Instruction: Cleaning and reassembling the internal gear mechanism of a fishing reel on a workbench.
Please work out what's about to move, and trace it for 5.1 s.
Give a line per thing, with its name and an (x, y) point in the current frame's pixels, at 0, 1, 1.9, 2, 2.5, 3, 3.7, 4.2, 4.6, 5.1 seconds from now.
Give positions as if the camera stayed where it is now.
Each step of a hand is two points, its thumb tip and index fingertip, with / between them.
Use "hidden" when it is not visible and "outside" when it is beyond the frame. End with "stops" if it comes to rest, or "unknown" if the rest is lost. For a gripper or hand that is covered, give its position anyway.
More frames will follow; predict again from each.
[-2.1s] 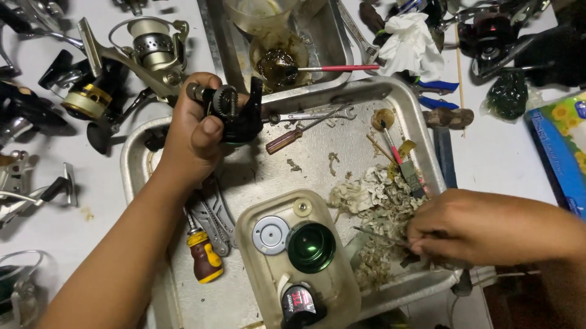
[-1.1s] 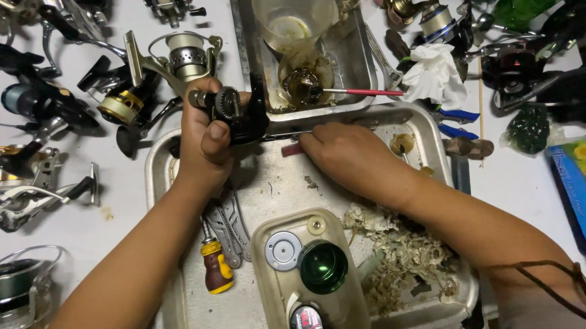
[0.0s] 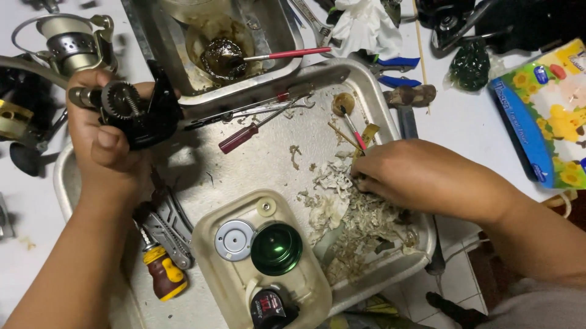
black and green reel body with exposed gear: (136, 110) (145, 113) (147, 115) (146, 116) (144, 116) (147, 112) (151, 117) (159, 119) (221, 97) (228, 110)
left hand: (111, 126)/(107, 88) (123, 131)/(120, 89) (123, 132)/(119, 89) (122, 135)/(120, 93) (124, 133)/(116, 93) (128, 132)/(122, 90) (132, 135)/(127, 96) (141, 134)/(142, 98) (222, 104)/(215, 82) (240, 128)/(216, 97)
right hand: (365, 189)/(373, 191) (328, 199)/(304, 196) (344, 232)/(340, 231) (352, 238)/(336, 232) (316, 135)/(310, 128) (345, 128)/(345, 142) (311, 132)/(311, 135) (276, 129)/(279, 128) (271, 89)/(255, 70) (267, 98)/(264, 83)

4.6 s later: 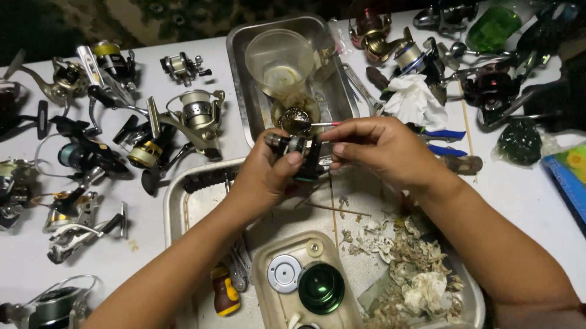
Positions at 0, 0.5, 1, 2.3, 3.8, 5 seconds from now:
black and green reel body with exposed gear: (300, 155) (299, 164) (304, 170) (301, 172) (296, 166) (300, 175)
left hand: (303, 162)/(295, 144) (308, 179)/(291, 153) (315, 188)/(294, 159) (312, 187)/(293, 160) (304, 173)/(293, 155) (317, 203)/(291, 163)
right hand: (335, 152)/(324, 137) (329, 156)/(327, 145) (320, 153)/(319, 149) (319, 161)/(316, 159) (319, 157)/(319, 153) (316, 162)/(311, 159)

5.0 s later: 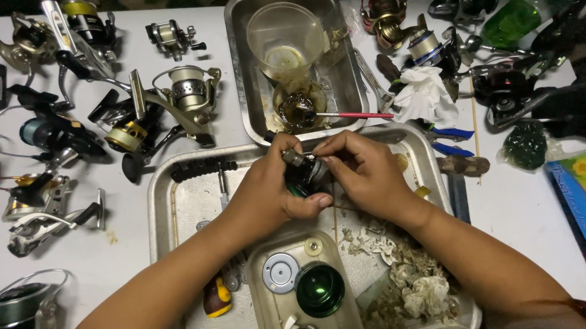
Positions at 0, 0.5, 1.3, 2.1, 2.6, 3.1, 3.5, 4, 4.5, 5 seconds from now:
black and green reel body with exposed gear: (307, 171) (309, 174) (304, 167) (302, 159) (303, 161) (301, 159) (305, 163) (306, 167) (299, 154) (308, 169)
left hand: (325, 203)/(295, 157) (331, 212)/(301, 158) (321, 193)/(292, 147) (312, 171)/(297, 144) (317, 177)/(299, 148) (309, 166)/(294, 145) (329, 184)/(308, 146) (323, 193)/(296, 147) (308, 168)/(290, 140) (324, 194)/(297, 148)
right hand: (324, 157)/(319, 154) (322, 149)/(316, 144) (328, 148)/(322, 143) (325, 148)/(321, 140) (331, 143)/(328, 135) (328, 150)/(325, 144) (332, 147)/(329, 141) (338, 140)/(336, 133) (335, 145)/(333, 139) (333, 145)/(331, 135)

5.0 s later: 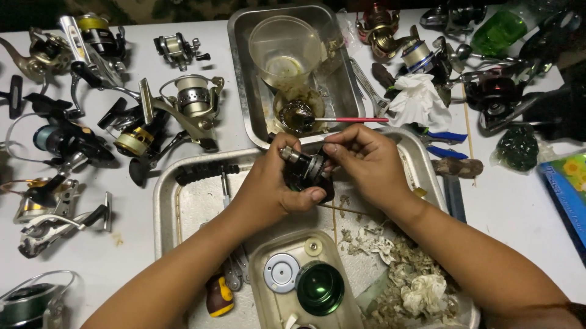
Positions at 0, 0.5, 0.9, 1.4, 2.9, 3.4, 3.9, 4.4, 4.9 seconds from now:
black and green reel body with exposed gear: (308, 170) (309, 172) (307, 172) (299, 159) (304, 146) (350, 141) (354, 155) (335, 180) (348, 174)
left hand: (323, 192)/(297, 151) (322, 203)/(297, 158) (325, 203)/(299, 158) (308, 174)/(295, 150) (308, 156)/(288, 139) (343, 222)/(327, 150) (290, 134)/(300, 129) (305, 155)/(303, 128) (308, 158)/(311, 141)
right hand: (331, 147)/(329, 139) (327, 149)/(327, 142) (325, 148)/(325, 141) (321, 158)/(324, 153) (301, 198)/(321, 113) (349, 151)/(355, 90) (351, 189)/(337, 118) (327, 210)/(312, 144) (337, 196)/(338, 143)

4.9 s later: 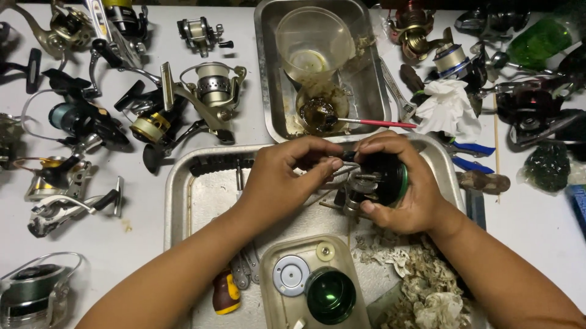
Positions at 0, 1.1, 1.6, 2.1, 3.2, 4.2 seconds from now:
black and green reel body with exposed gear: (375, 183) (397, 193) (390, 192) (373, 204) (392, 185) (365, 206)
left hand: (334, 163)/(339, 145) (366, 164)/(358, 169) (362, 162)/(352, 171) (353, 159)/(344, 173) (336, 141)/(345, 145) (358, 166)/(359, 165)
right hand: (361, 205)/(367, 149) (378, 213)/(406, 175) (373, 212)/(398, 173) (354, 220)/(379, 193) (379, 203)/(406, 163) (349, 222)/(369, 200)

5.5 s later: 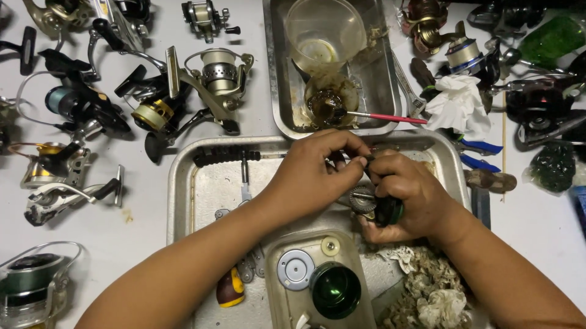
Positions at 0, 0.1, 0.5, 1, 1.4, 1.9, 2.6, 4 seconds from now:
left hand: (361, 160)/(366, 156) (363, 155)/(366, 150) (362, 160)/(363, 151) (363, 160)/(365, 163) (363, 160)/(365, 164) (360, 162)/(369, 167) (358, 161)/(368, 166) (373, 163)/(367, 170)
right hand: (359, 216)/(379, 193) (360, 218)/(381, 194) (366, 218)/(391, 193) (360, 220)/(380, 198) (360, 219)/(384, 195) (365, 220)/(388, 196) (363, 223)/(385, 201) (360, 215)/(377, 205)

